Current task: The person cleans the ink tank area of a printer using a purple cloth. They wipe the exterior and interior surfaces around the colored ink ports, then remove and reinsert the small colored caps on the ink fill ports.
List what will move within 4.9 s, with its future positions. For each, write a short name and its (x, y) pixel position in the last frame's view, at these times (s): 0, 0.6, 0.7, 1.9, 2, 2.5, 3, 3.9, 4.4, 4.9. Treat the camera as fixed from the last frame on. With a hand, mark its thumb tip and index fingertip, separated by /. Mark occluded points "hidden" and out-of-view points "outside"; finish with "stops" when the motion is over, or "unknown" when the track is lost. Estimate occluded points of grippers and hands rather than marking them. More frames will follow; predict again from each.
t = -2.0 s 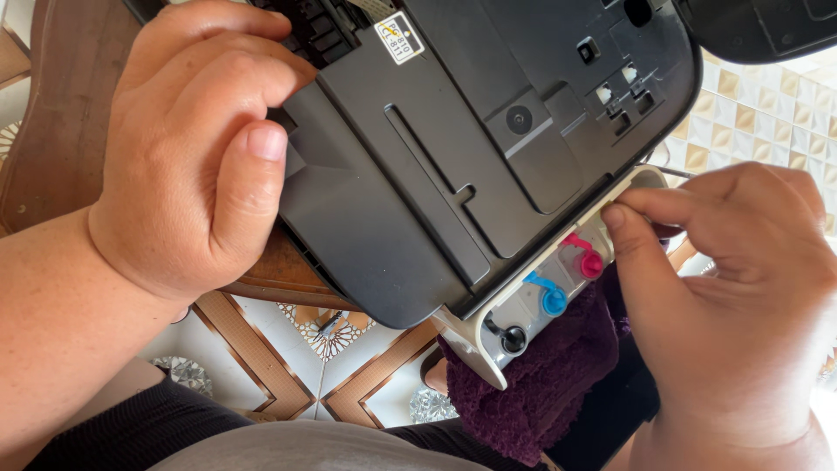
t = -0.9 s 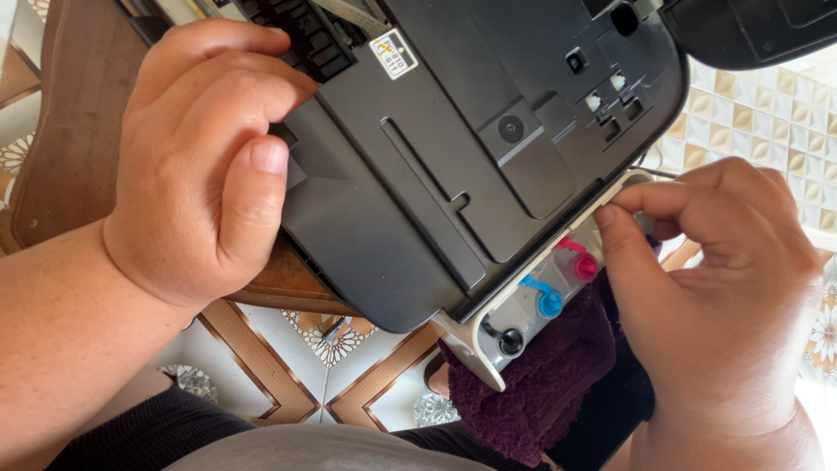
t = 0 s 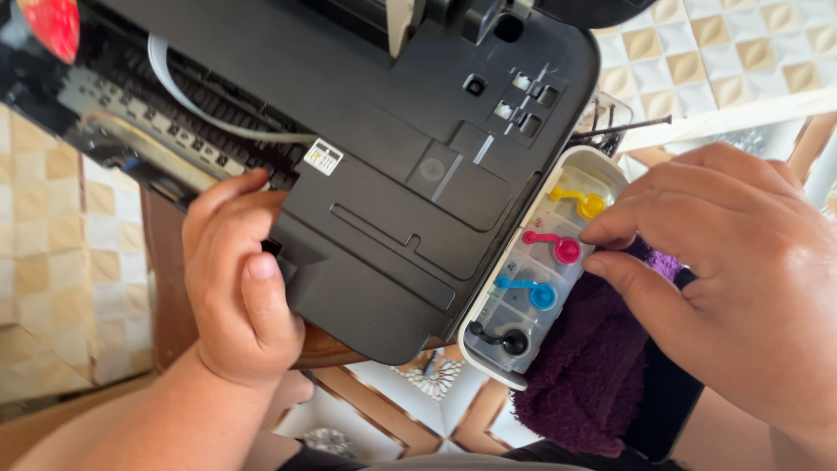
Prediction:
magenta ink port cap: (566, 250) (577, 246) (574, 247) (570, 238) (570, 237) (594, 238) (576, 249) (584, 249) (579, 220) (565, 222)
left hand: (268, 248)/(294, 209) (279, 246)/(303, 209) (278, 246)/(302, 210) (274, 244)/(301, 212) (277, 244)/(299, 213) (282, 246)/(303, 213) (278, 247)/(300, 213) (277, 240)/(298, 209) (282, 239)/(300, 202) (290, 255)/(306, 218)
right hand: (598, 262)/(603, 232) (581, 267)/(609, 255) (579, 265)/(608, 254) (581, 241)/(602, 226) (578, 241)/(602, 225) (597, 235)/(623, 232) (585, 233)/(603, 225) (639, 234)/(621, 208) (601, 242)/(588, 214) (596, 235)/(594, 207)

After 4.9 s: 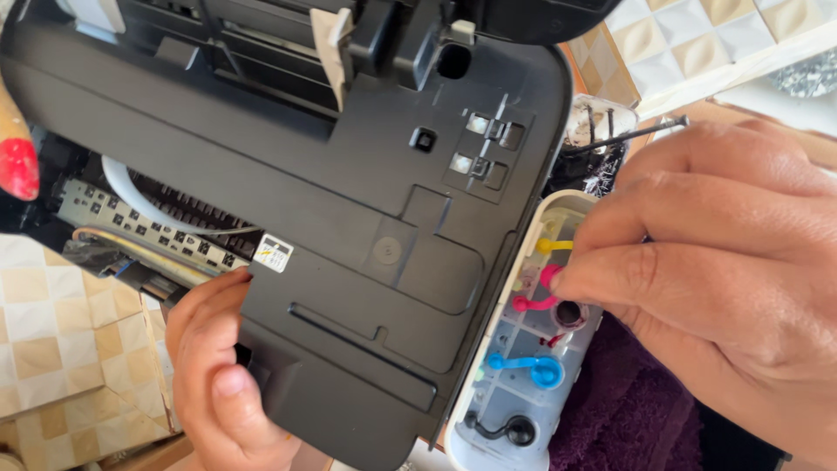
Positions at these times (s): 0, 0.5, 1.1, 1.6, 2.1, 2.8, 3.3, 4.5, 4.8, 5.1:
magenta ink port cap: (551, 279) (543, 271) (548, 275) (555, 278) (565, 269) (555, 272) (548, 264) (549, 279) (552, 298) (539, 306)
left hand: (229, 368)/(273, 305) (228, 383)/(271, 320) (242, 364)/(273, 303) (239, 356)/(269, 299) (228, 353)/(261, 299) (239, 347)/(269, 300) (232, 348)/(266, 305) (229, 348)/(260, 301) (222, 358)/(261, 304) (228, 356)/(261, 301)
right hand: (591, 293)/(575, 265) (583, 297)/(574, 268) (568, 295)/(568, 266) (578, 300)/(572, 261) (600, 279)/(585, 257) (589, 276)/(581, 257) (581, 266)/(573, 247) (581, 283)/(577, 256) (590, 293)/(588, 268) (577, 291)/(580, 282)

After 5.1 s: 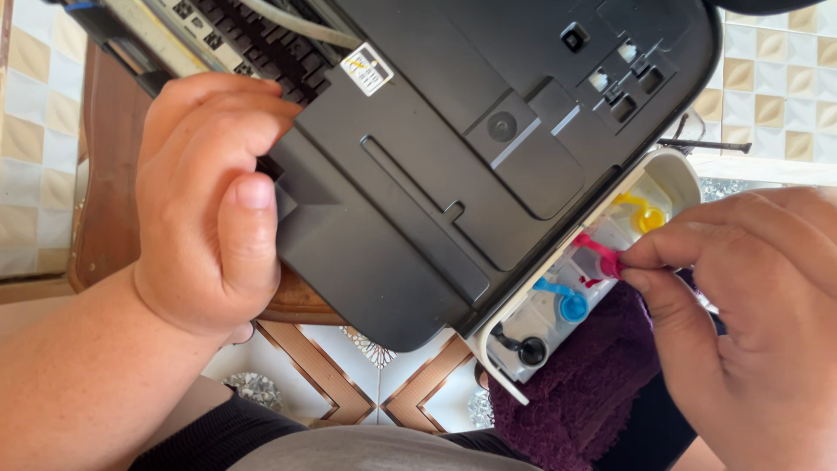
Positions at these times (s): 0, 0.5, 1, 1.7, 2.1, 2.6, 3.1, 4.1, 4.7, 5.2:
purple cloth: (581, 387) (581, 387) (581, 387) (581, 387) (594, 378) (568, 417) (576, 411) stops
magenta ink port cap: (611, 263) (606, 261) (610, 263) (630, 273) stops
left hand: (267, 174)/(297, 133) (276, 172)/(301, 145) (277, 174)/(301, 140) (271, 164)/(297, 127) (264, 163)/(290, 124) (246, 159)/(277, 124) (233, 150)/(269, 126) (246, 152)/(280, 117) (240, 151)/(275, 115) (242, 158)/(273, 127)
right hand: (625, 264)/(650, 256) (622, 265)/(643, 266) (632, 271)/(645, 276) (710, 284)/(731, 263) (711, 291)/(734, 257) (640, 343)/(604, 296) (706, 348)/(706, 322) (660, 337)/(660, 312) (690, 281)/(648, 235) (686, 323)/(680, 304)

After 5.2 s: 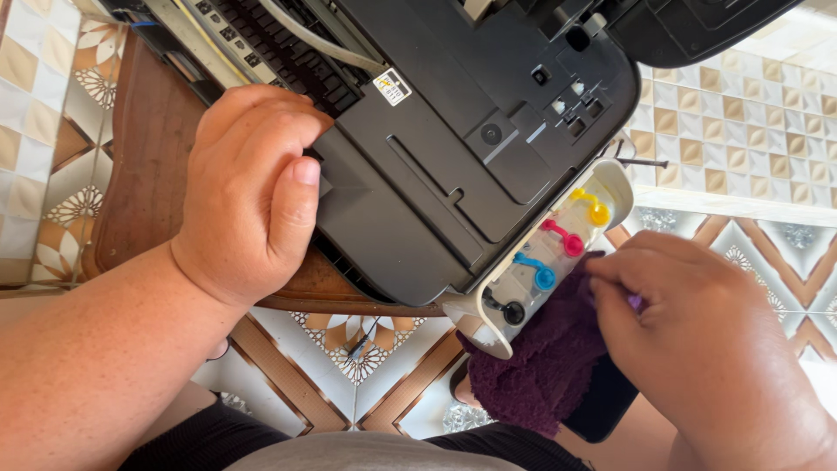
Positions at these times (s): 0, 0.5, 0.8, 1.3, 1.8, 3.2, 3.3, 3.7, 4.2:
purple cloth: (544, 353) (547, 339) (545, 340) (553, 337) (544, 345) (542, 340) (539, 339) (536, 346) (538, 347)
left hand: (313, 156)/(320, 140) (309, 147)/(317, 131) (314, 152)/(321, 135) (317, 153)/(324, 135) (315, 154)/(322, 135) (302, 158)/(311, 137) (301, 160)/(311, 139) stops
right hand: (607, 275)/(602, 262) (622, 219)/(604, 191) (623, 233)/(619, 214) (651, 228)/(649, 208) (613, 246)/(620, 238) (626, 209)/(622, 195) (617, 203)/(605, 188) (633, 232)/(619, 218) (634, 221)/(599, 194)

